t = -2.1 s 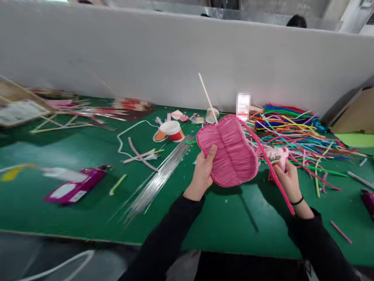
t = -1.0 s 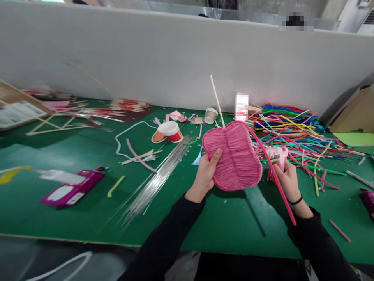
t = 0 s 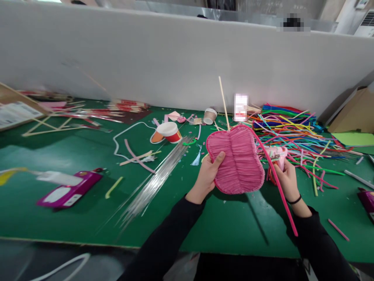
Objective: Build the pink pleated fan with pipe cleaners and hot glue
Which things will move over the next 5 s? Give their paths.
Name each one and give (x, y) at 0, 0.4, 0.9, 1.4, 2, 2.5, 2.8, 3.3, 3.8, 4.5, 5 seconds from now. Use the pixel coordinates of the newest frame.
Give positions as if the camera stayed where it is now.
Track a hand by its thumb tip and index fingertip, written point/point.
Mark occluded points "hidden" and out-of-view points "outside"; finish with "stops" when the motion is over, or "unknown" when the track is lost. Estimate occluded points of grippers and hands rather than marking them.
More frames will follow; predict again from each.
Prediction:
pink pleated fan: (236, 160) (237, 162) (233, 160) (222, 148) (207, 142) (241, 162) (260, 171) (248, 182) (244, 183) stops
pink hot glue gun: (276, 154) (277, 154) (274, 155) (265, 159) (257, 162) (253, 162) (250, 162) (243, 161) stops
long hot-pink pipe cleaner: (275, 176) (277, 182) (271, 177) (265, 160) (251, 139) (302, 165) (321, 177) (295, 195) (284, 174) (284, 165) (285, 164)
left hand: (225, 151)/(226, 149) (226, 153)/(228, 152) (221, 149)/(224, 148) (207, 144)/(211, 144) (192, 140)/(199, 138) (228, 165)/(232, 158) (229, 193)/(230, 188) (221, 166)/(225, 160) (229, 171)/(229, 159) (227, 172)/(230, 168) (227, 173)/(231, 169)

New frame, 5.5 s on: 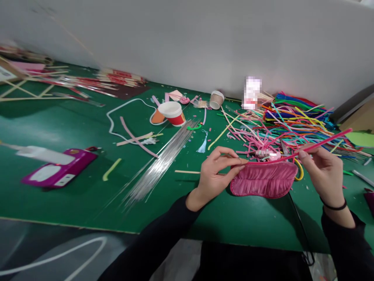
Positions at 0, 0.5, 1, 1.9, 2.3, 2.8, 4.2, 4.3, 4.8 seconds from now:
long hot-pink pipe cleaner: (304, 152) (290, 142) (275, 137) (271, 138) (271, 139) (275, 139) (281, 142) stops
right hand: (298, 152)/(297, 157) (286, 144)/(292, 152) (273, 142)/(277, 148) (270, 142)/(273, 148) (271, 144)/(272, 150) (274, 146)/(276, 152) (280, 148)/(278, 141) (280, 148)/(278, 135) (280, 149)/(288, 110)

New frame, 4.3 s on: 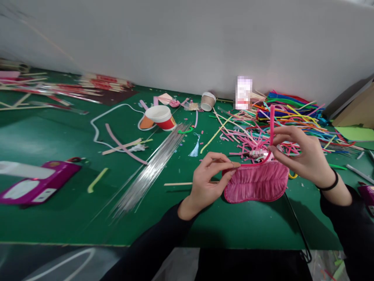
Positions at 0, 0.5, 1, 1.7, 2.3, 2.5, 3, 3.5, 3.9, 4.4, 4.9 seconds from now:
long hot-pink pipe cleaner: (272, 140) (273, 141) (276, 147) (282, 150) (289, 153) (290, 155) (290, 157) (290, 157) (287, 155) (280, 152) (277, 152)
right hand: (271, 148)/(268, 135) (271, 149)/(275, 109) (274, 151)/(275, 151) (279, 153)/(278, 154) (282, 158)/(280, 159) (283, 158)/(281, 160) (282, 160)/(280, 162) (282, 160)/(279, 162) (280, 158)/(278, 161) (268, 163)/(270, 151) (267, 164)/(269, 151)

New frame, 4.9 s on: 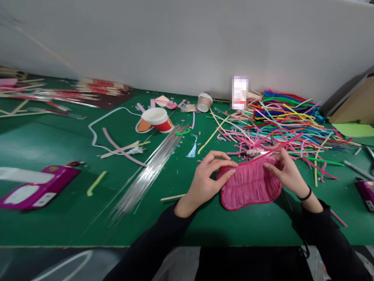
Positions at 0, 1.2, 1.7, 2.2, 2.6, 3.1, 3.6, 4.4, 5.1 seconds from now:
pink pleated fan: (250, 183) (250, 182) (250, 183) (250, 181) (251, 183) (249, 181) (249, 182) (253, 159) (264, 136)
long hot-pink pipe cleaner: (273, 151) (274, 148) (274, 149) (276, 152) (277, 152) (277, 152) (276, 152) (292, 150) (316, 127)
left hand: (233, 168)/(236, 165) (237, 170)/(239, 164) (237, 171)/(239, 165) (237, 171)/(238, 164) (237, 170)/(238, 164) (236, 169)/(237, 163) (236, 169)/(237, 163) (228, 175)/(242, 176) (258, 184)/(276, 181)
right hand: (264, 163)/(266, 150) (273, 155)/(280, 150) (273, 146)/(274, 153) (274, 150)/(273, 156) (275, 150)/(274, 159) (274, 151)/(272, 158) (273, 151)/(272, 157) (292, 151)/(285, 143) (268, 161)/(265, 151)

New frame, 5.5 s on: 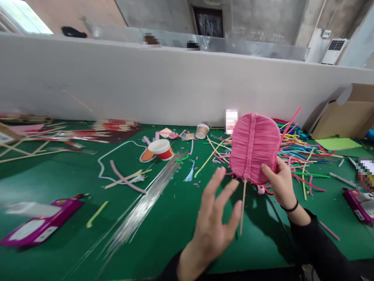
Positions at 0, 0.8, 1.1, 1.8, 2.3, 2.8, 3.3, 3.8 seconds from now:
pink pleated fan: (254, 148) (236, 182) (236, 184) (232, 196) (228, 198) (232, 198) (228, 199) (227, 199)
long hot-pink pipe cleaner: (288, 126) (220, 145) (221, 147) (212, 166) (200, 175) stops
left hand: (236, 201)/(238, 182) (229, 169)/(218, 153) (229, 172)/(218, 156) (224, 185)/(226, 173) (218, 181)/(219, 182) stops
right hand: (260, 165)/(261, 162) (249, 173)/(245, 170) (247, 176)/(244, 172) (241, 190)/(237, 188) (242, 200)/(237, 189) (255, 201)/(251, 182) (237, 190)/(237, 192) (237, 189)/(236, 193)

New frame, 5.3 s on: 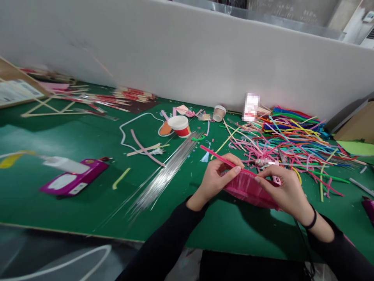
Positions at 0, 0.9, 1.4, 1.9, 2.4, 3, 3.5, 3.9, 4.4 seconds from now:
right hand: (257, 177)/(255, 183) (254, 176)/(254, 178) (254, 178)/(254, 178) (254, 175)/(253, 179) (254, 176)/(252, 180) (250, 174)/(248, 178) (252, 179)/(252, 173) (262, 184)/(262, 185) (266, 189)/(267, 184)

